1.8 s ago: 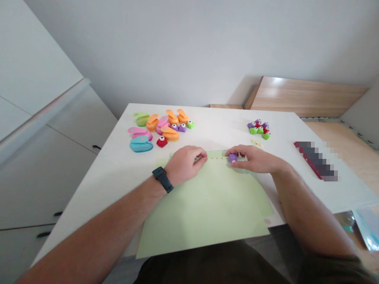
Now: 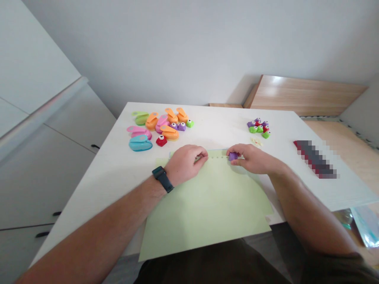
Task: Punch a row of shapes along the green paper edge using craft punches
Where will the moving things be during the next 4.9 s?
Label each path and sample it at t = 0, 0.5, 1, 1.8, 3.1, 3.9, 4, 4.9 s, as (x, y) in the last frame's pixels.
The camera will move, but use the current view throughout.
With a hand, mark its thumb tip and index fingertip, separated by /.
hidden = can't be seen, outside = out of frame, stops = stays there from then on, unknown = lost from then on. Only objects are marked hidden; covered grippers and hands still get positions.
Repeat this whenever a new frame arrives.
small purple craft punch: (233, 156) (232, 157) (232, 156) (233, 156) (233, 156) (237, 148) (239, 144) (245, 138)
left hand: (206, 158)/(207, 159) (206, 158)/(207, 160) (207, 159)/(207, 160) (237, 168)/(230, 155) (237, 166)/(234, 155) (223, 158)/(223, 157) stops
right hand: (233, 162)/(228, 157) (232, 162)/(227, 157) (232, 161)/(228, 157) (235, 161)/(230, 159) (235, 162)/(230, 158) (238, 152)/(231, 145) (238, 149)/(233, 142) (249, 131)/(242, 141)

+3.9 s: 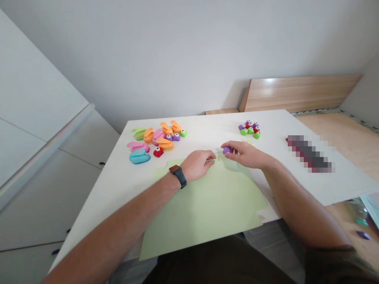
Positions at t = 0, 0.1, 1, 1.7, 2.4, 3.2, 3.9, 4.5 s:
small purple craft punch: (227, 151) (228, 148) (234, 141) (238, 138) (241, 139) (243, 134) stops
right hand: (227, 155)/(222, 149) (227, 152)/(223, 146) (235, 134)/(232, 144) (240, 128)/(235, 142) (237, 136)/(239, 137) (242, 130)/(245, 135) (248, 126)/(243, 137) (242, 130)/(248, 136)

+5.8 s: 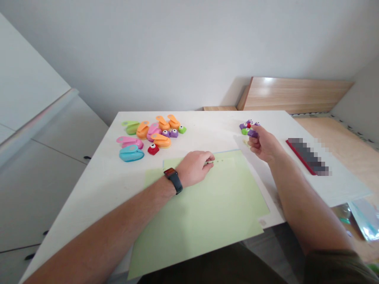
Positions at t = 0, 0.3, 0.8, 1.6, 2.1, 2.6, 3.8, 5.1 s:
small purple craft punch: (253, 134) (252, 133) (251, 134) (244, 137) (246, 138) (250, 135) (246, 135) (249, 135)
right hand: (251, 127)/(255, 133) (251, 127)/(253, 134) (251, 126)/(250, 135) (243, 132)/(243, 138) (243, 133)/(247, 136) (250, 127)/(249, 133) (246, 130)/(243, 133) (248, 130)/(246, 134)

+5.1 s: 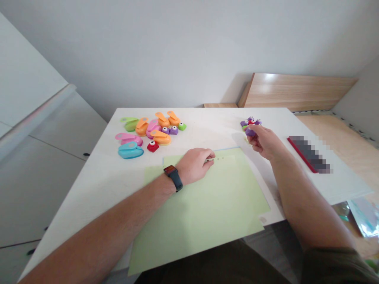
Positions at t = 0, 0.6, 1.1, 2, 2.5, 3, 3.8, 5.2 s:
small purple craft punch: (250, 133) (247, 134) (248, 133) (244, 133) (242, 133) (243, 132) (241, 137) (246, 133)

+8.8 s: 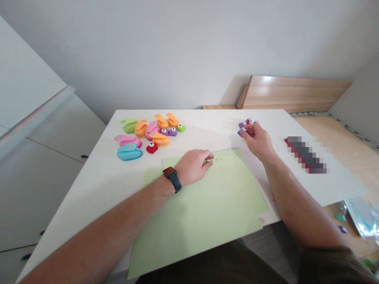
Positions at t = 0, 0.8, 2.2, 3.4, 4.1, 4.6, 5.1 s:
small purple craft punch: (242, 133) (248, 125) hidden (237, 129) stops
small green craft punch: (181, 128) (181, 128) (181, 128) (215, 143) (218, 153) (218, 159) (218, 159)
light green paper sheet: (197, 206) (197, 206) (193, 212) (189, 212) stops
left hand: (211, 163)/(213, 161) (211, 163)/(213, 161) (206, 164)/(207, 162) (203, 164)/(204, 162) stops
right hand: (241, 132)/(244, 129) (246, 128)/(250, 125) (217, 132)/(217, 126) (214, 147)/(211, 138) (221, 160)/(213, 150) (221, 165)/(211, 155) (219, 166)/(211, 155)

